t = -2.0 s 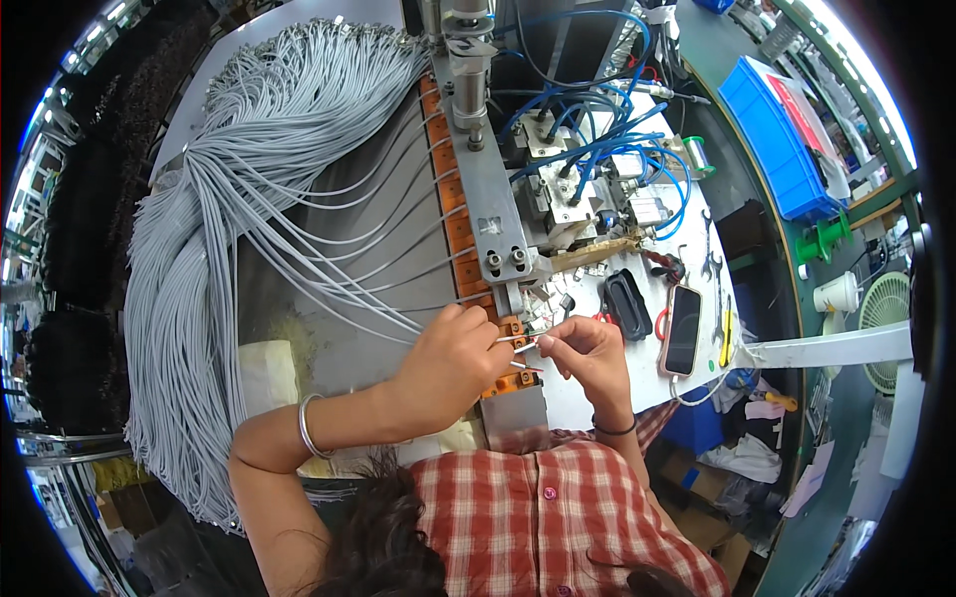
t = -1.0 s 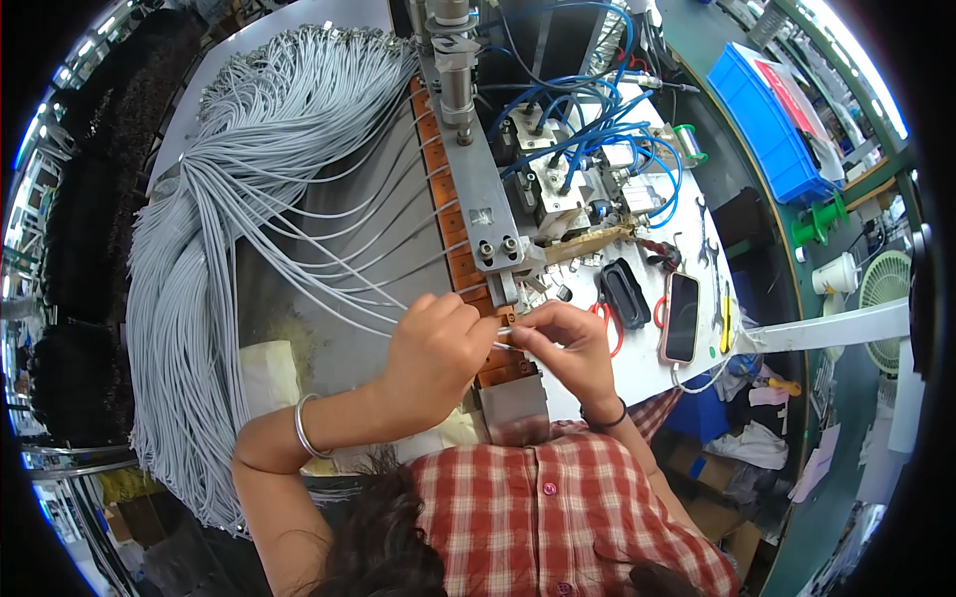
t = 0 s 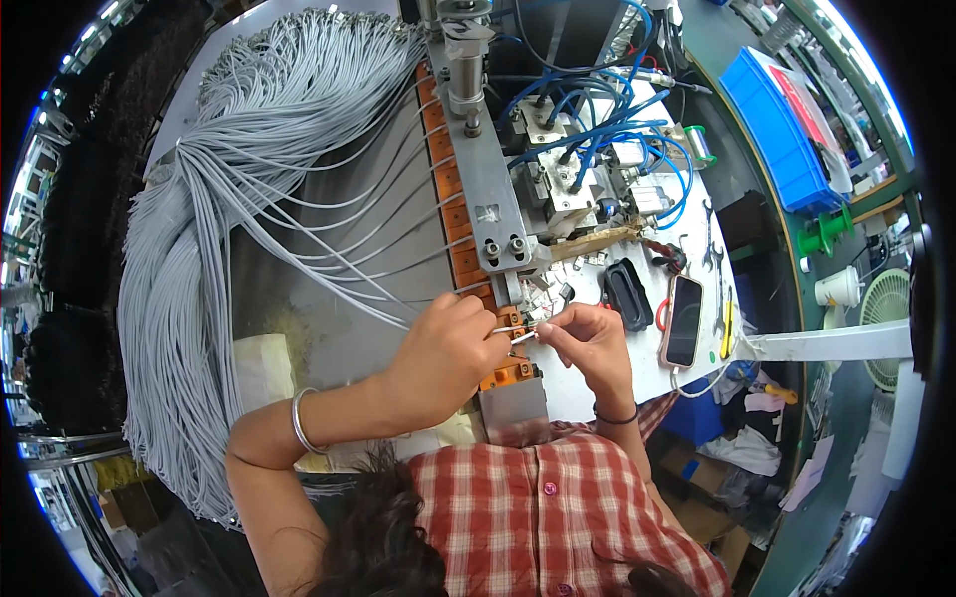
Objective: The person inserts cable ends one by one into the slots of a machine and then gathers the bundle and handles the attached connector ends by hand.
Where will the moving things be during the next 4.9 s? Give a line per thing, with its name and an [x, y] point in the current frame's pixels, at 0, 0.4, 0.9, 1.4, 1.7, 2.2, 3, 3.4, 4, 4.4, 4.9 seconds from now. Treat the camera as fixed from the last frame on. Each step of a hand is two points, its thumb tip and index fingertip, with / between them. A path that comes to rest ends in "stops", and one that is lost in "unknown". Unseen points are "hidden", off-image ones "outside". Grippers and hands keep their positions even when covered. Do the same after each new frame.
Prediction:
small bunch of grey cables: [356, 297] [350, 297] [349, 292] [346, 297] [346, 298] [357, 300] [346, 309] [397, 342] hidden hidden hidden
thick bunch of grey cables: hidden hidden hidden hidden hidden hidden hidden [179, 278] [332, 255] [337, 280] [336, 288]
left hand: [487, 356]/[482, 357] [481, 344]/[497, 339] [476, 341]/[482, 333] [486, 344]/[488, 337] [489, 347]/[483, 344] [484, 359]/[489, 356] [468, 347]/[481, 341] [174, 224]/[193, 178] [432, 309]/[433, 296] [463, 345]/[486, 319] [460, 357]/[489, 325]
right hand: [544, 328]/[544, 331] [548, 315]/[543, 326] [533, 322]/[534, 326] [542, 324]/[538, 323] [533, 339]/[531, 339] [541, 336]/[548, 339] [531, 323]/[531, 328] [626, 557]/[609, 552] [593, 316]/[593, 309] [555, 321]/[552, 303] [542, 323]/[538, 312]

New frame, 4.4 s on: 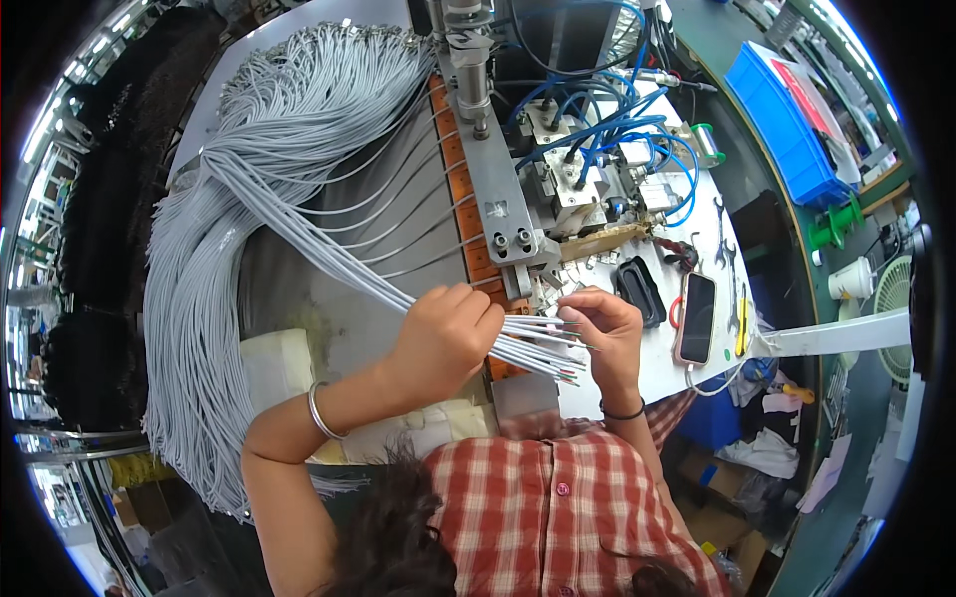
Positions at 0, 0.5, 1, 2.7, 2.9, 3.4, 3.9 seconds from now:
left hand: [475, 337]/[497, 311] [472, 348]/[500, 316] [471, 346]/[485, 332] [475, 342]/[496, 320] [477, 346]/[498, 325] [474, 350]/[480, 340] [476, 347]/[494, 337]
right hand: [566, 314]/[563, 296] [553, 316]/[549, 306] [542, 332]/[536, 328] [611, 342]/[603, 352] [557, 311]/[552, 301] [547, 324]/[545, 321] [547, 309]/[547, 317]

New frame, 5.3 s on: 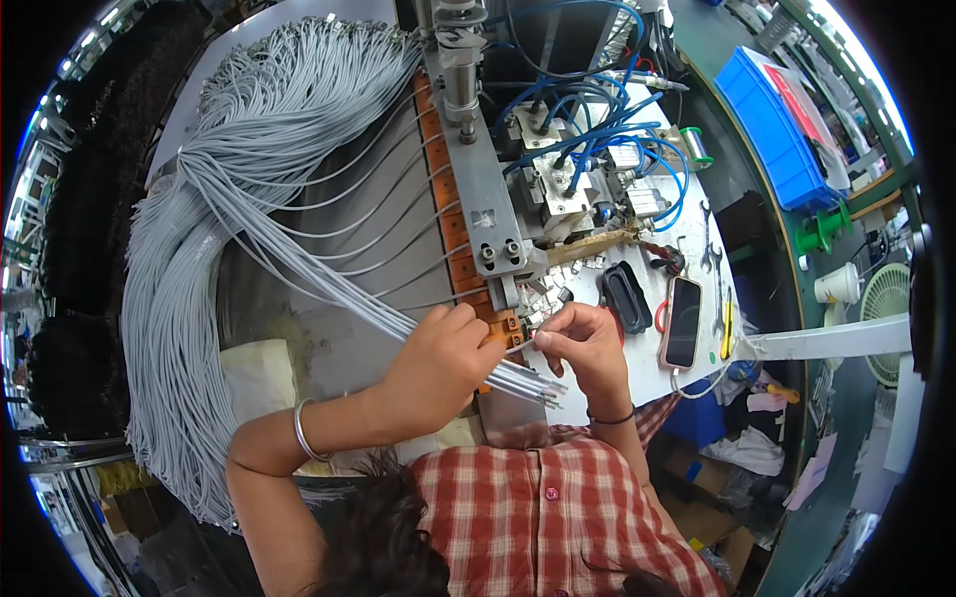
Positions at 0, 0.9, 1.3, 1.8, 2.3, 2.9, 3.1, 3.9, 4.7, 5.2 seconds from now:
right hand: [540, 332]/[540, 334] [530, 329]/[534, 329] [539, 336]/[536, 325] [534, 354]/[529, 350] [536, 322]/[536, 326] [528, 338]/[528, 325] stops

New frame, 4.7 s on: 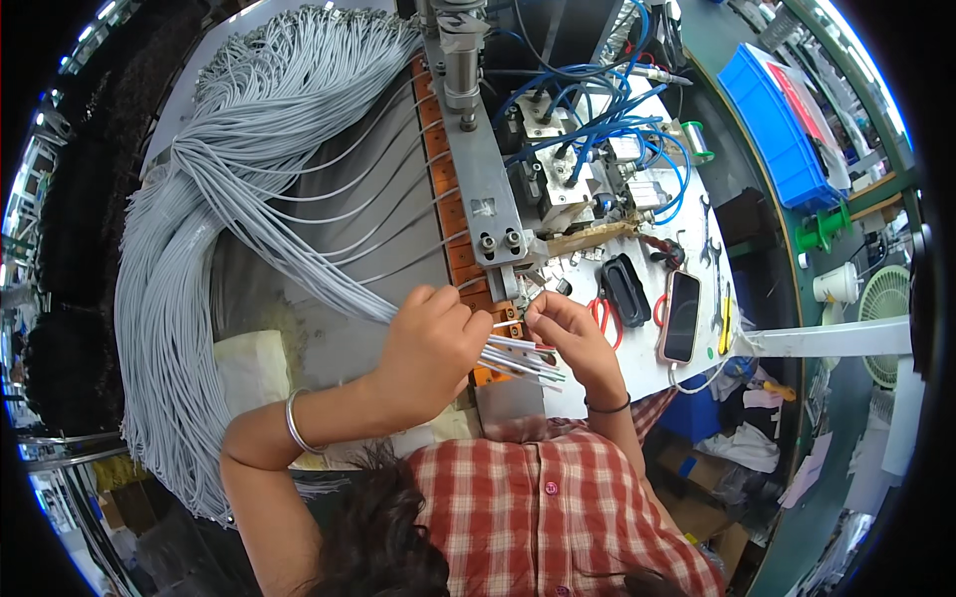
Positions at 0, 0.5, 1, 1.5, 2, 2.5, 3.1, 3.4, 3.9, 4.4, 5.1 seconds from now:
right hand: [528, 320]/[527, 318] [531, 327]/[529, 313] [532, 341]/[522, 335] [537, 326]/[532, 319] [532, 344]/[531, 340] [530, 311]/[533, 318] [527, 314]/[530, 319] [530, 322]/[532, 313] [534, 332]/[530, 329] [535, 315]/[537, 320] [528, 317]/[531, 325]

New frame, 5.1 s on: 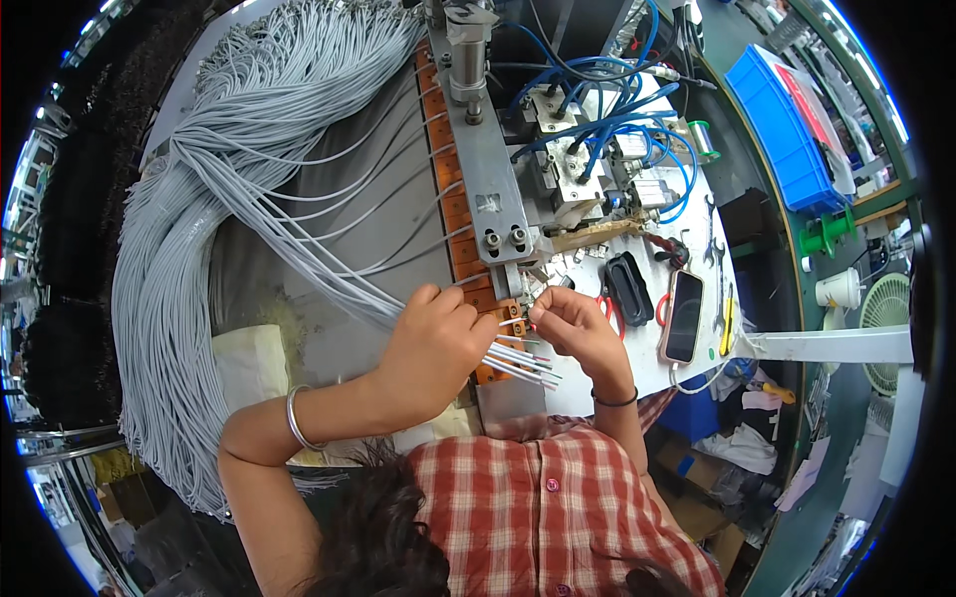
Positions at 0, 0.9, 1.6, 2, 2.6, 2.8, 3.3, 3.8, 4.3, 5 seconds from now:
left hand: [458, 348]/[471, 345] [461, 345]/[475, 341] [468, 347]/[480, 342] [470, 348]/[480, 341] [476, 349]/[482, 345] [482, 349]/[482, 348] [482, 344]/[491, 338] [470, 340]/[481, 332] [471, 345]/[477, 340] [478, 357]/[486, 350]

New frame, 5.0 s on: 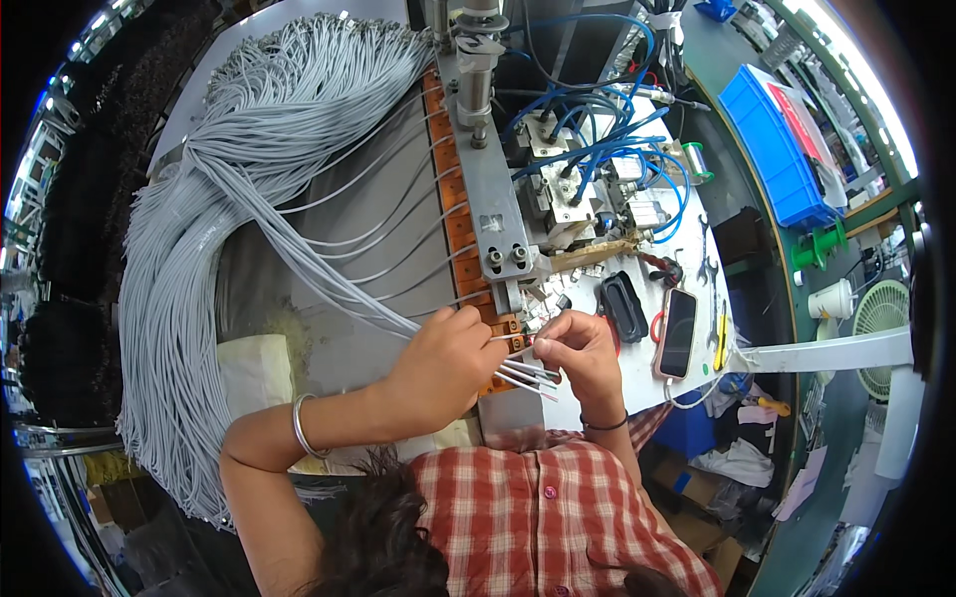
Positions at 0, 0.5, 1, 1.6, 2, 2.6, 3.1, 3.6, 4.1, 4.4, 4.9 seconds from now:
left hand: [477, 370]/[484, 362] [475, 354]/[486, 347] [471, 355]/[475, 353] [476, 354]/[480, 353] [475, 356]/[481, 352] [477, 353]/[483, 346] [462, 354]/[478, 350] [467, 355]/[479, 347] stops
right hand: [535, 341]/[541, 343] [537, 325]/[539, 335] [535, 327]/[538, 333] [538, 334]/[534, 325] [537, 347]/[534, 345] [535, 327]/[537, 334] [537, 325]/[539, 336] [529, 331]/[533, 329] [533, 339]/[530, 330] [538, 329]/[534, 326] [535, 338]/[536, 340]

